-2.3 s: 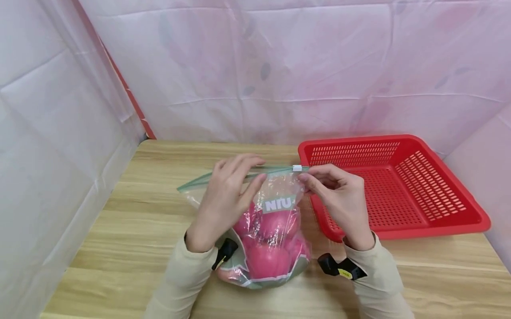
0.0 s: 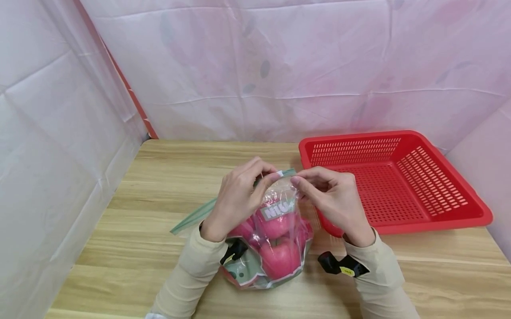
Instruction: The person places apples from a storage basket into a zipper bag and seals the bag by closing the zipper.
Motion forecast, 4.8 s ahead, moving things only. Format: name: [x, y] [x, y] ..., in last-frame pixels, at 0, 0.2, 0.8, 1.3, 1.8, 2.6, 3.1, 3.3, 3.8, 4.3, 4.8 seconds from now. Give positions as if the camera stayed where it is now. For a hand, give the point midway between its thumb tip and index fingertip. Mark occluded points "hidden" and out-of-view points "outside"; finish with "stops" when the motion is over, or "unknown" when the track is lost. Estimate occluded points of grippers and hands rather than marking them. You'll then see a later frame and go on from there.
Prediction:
clear zipper bag of apples: [264, 230] [264, 229] [265, 227] [265, 225] [266, 221] [269, 217] [270, 213] [271, 211] [272, 208] stops
left hand: [287, 179] [287, 179] [285, 179] [283, 179] [280, 178] [277, 176] [274, 174] [272, 173] [269, 171] [264, 171] [258, 171]
right hand: [303, 184] [304, 183] [309, 180] [313, 178] [318, 175] [324, 172] [329, 170] [332, 168] [338, 166] stops

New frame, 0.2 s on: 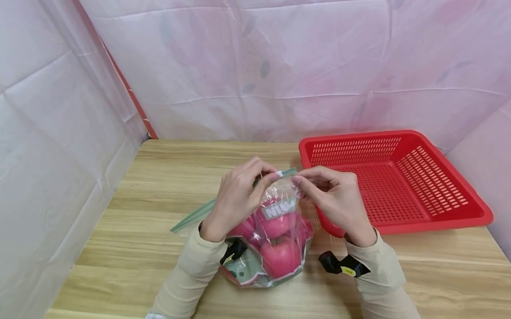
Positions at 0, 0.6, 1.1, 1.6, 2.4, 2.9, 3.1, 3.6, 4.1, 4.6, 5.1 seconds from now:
clear zipper bag of apples: [264, 229] [265, 227] [265, 225] [266, 221] [269, 217] [270, 213] [271, 211] [272, 208] stops
left hand: [287, 179] [284, 179] [283, 178] [280, 178] [277, 176] [274, 174] [272, 173] [269, 171] [264, 171] [258, 171] [253, 171]
right hand: [304, 183] [309, 180] [313, 178] [318, 175] [324, 172] [329, 169] [332, 168] [338, 165] stops

